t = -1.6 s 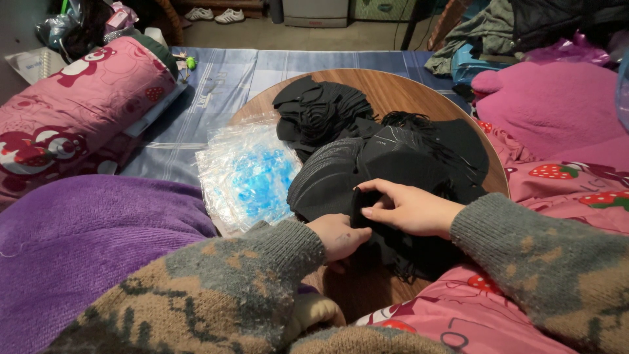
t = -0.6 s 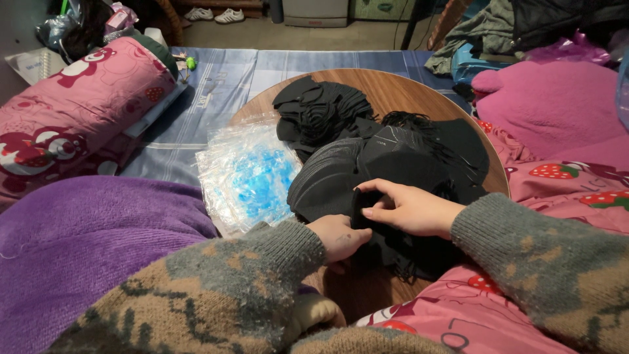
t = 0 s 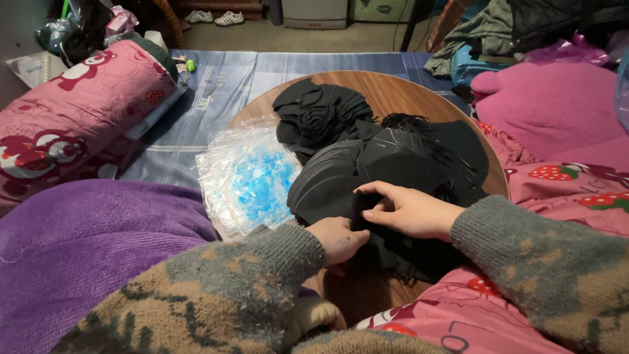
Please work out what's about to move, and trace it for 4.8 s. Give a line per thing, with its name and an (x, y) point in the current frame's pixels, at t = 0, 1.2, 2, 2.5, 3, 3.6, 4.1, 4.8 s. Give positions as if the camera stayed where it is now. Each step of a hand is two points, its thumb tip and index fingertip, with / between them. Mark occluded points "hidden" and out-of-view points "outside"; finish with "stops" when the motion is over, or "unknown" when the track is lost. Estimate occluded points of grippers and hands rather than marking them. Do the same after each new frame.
small stack of black face masks: (362, 220) (361, 219) (374, 185) (367, 174) (364, 173) (353, 181) (357, 181) (372, 183)
black face mask: (398, 164) (398, 164) hidden hidden hidden (401, 163) (408, 155) (388, 176)
left hand: (376, 231)/(349, 242) (380, 235)/(352, 248) (390, 164)/(385, 184) (375, 188)/(374, 168) (373, 178)/(374, 168) (347, 165)/(349, 174) (362, 156)/(379, 173) (383, 164)/(391, 188)
right hand: (366, 215)/(358, 193) (365, 216)/(357, 194) (374, 155)/(367, 146) (363, 150)/(362, 133) (366, 150)/(364, 130) (411, 177)/(429, 152) (426, 111)/(417, 109) (385, 143)/(387, 128)

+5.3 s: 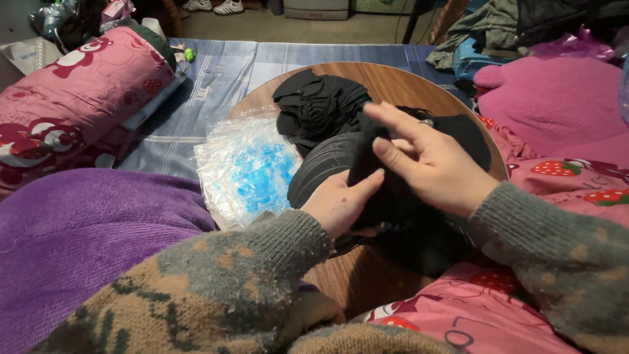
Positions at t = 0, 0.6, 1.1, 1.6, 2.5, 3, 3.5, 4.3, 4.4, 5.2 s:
small stack of black face masks: (370, 167) (339, 163) (344, 166) (348, 172) (348, 171) (349, 173) stops
black face mask: hidden hidden (393, 154) (393, 154) (393, 154) (393, 154) (393, 154) (393, 154) (391, 152) (406, 125)
left hand: (385, 170)/(385, 186) (326, 141)/(332, 164) (330, 147)/(330, 163) (337, 150)/(341, 170) (340, 153)/(340, 173) (340, 155)/(342, 176) (343, 156)/(346, 177) (344, 156)/(346, 177) stops
right hand: (378, 146)/(367, 115) (384, 163)/(388, 141) (396, 169)/(407, 141) (395, 173)/(407, 142) (393, 168)/(407, 150) (394, 170)/(406, 152) (394, 172)/(405, 155) (391, 171)/(399, 159) (387, 169)/(396, 157) (425, 109)/(430, 110)

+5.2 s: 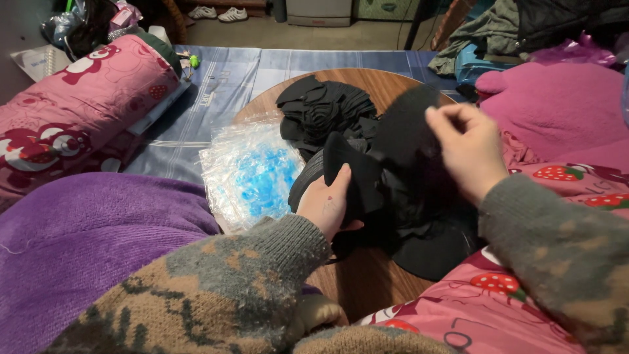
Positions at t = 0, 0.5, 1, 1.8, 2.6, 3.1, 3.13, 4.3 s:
small stack of black face masks: (356, 179) (351, 173) (373, 172) (370, 173) (368, 187) (364, 177) stops
black face mask: (408, 130) (381, 164) (385, 172) hidden hidden hidden hidden hidden
left hand: (351, 161)/(351, 181) (354, 145)/(379, 168) (361, 137)/(373, 169) (383, 162)/(381, 184) (382, 198)/(377, 200) (372, 166)/(365, 189) (367, 161)/(363, 187) (356, 159)/(358, 181)
right hand: (427, 114)/(432, 115) (396, 137)/(395, 122) (389, 144)/(394, 131) (376, 147)/(377, 120) (368, 158)/(366, 149) (376, 154)/(377, 145) (379, 154)/(380, 147) (400, 182)/(417, 154)

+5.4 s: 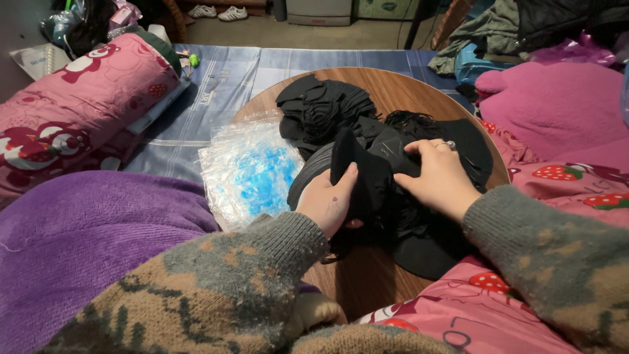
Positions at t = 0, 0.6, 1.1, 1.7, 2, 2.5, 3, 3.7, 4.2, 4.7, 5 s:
small stack of black face masks: (361, 177) (361, 180) (361, 182) (361, 181) (361, 182) (359, 181) (360, 180) (362, 178) (361, 177) (373, 177) (369, 166)
black face mask: (396, 157) (396, 157) (396, 157) (396, 157) (396, 157) (396, 157) (396, 151) (400, 154) (411, 123) (384, 174) hidden
left hand: (359, 162)/(359, 188) (359, 168)/(360, 191) (360, 169)/(360, 193) (361, 170)/(361, 192) (361, 170)/(361, 192) (362, 170)/(360, 189) (361, 169)/(360, 190) (362, 166)/(361, 189) (357, 149)/(368, 171) (368, 140)/(375, 170) (388, 176)/(380, 181)
right hand: (397, 178)/(409, 151) (394, 184)/(408, 140) (396, 184)/(401, 148) (397, 183)/(395, 147) (397, 183)/(384, 163) (395, 175)/(385, 150) (412, 148)/(420, 123) (399, 149)/(420, 133) (433, 102)/(439, 92) (378, 146)/(379, 127) (373, 143)/(377, 123)

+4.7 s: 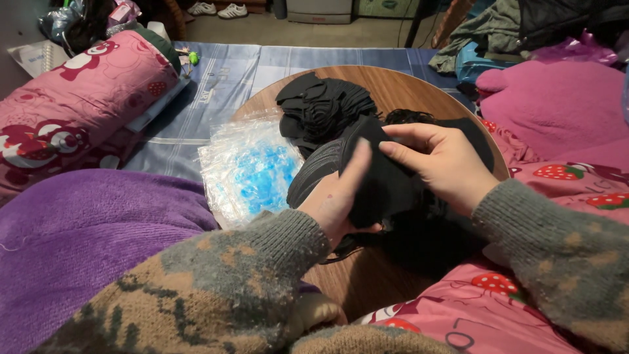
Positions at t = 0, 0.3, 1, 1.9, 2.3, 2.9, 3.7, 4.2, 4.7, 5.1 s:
left hand: (369, 141)/(376, 170) (389, 177)/(381, 182) (381, 191)/(377, 178) (376, 187)/(374, 172) (369, 193)/(371, 175) (367, 200)/(370, 180) (373, 203)/(372, 190) stops
right hand: (379, 146)/(380, 127) (374, 144)/(378, 123) (366, 164)/(370, 127) (366, 165)/(369, 128) (364, 165)/(369, 128) (367, 154)/(362, 136) (364, 160)/(359, 150) (365, 162)/(359, 154) stops

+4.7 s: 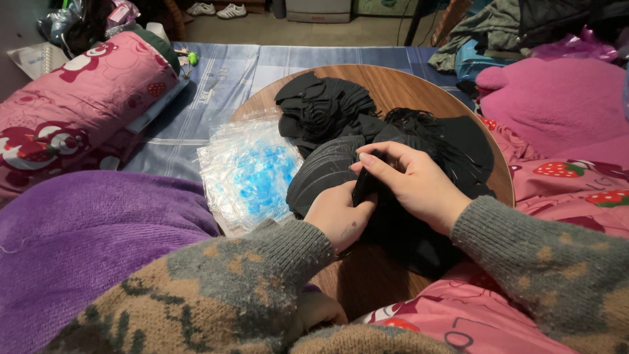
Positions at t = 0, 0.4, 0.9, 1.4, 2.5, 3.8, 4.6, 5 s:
left hand: (370, 201)/(367, 188) (371, 202)/(367, 190) (371, 205)/(367, 196) (369, 206)/(367, 199) (371, 206)/(366, 198) (370, 206)/(365, 199) (372, 208)/(365, 201) (378, 207)/(366, 207)
right hand: (361, 161)/(355, 154) (360, 161)/(354, 155) (358, 163)/(353, 157) (357, 165)/(352, 162) (355, 164)/(350, 164) (353, 167)/(350, 167) (350, 169)/(347, 170) (350, 175)/(347, 176)

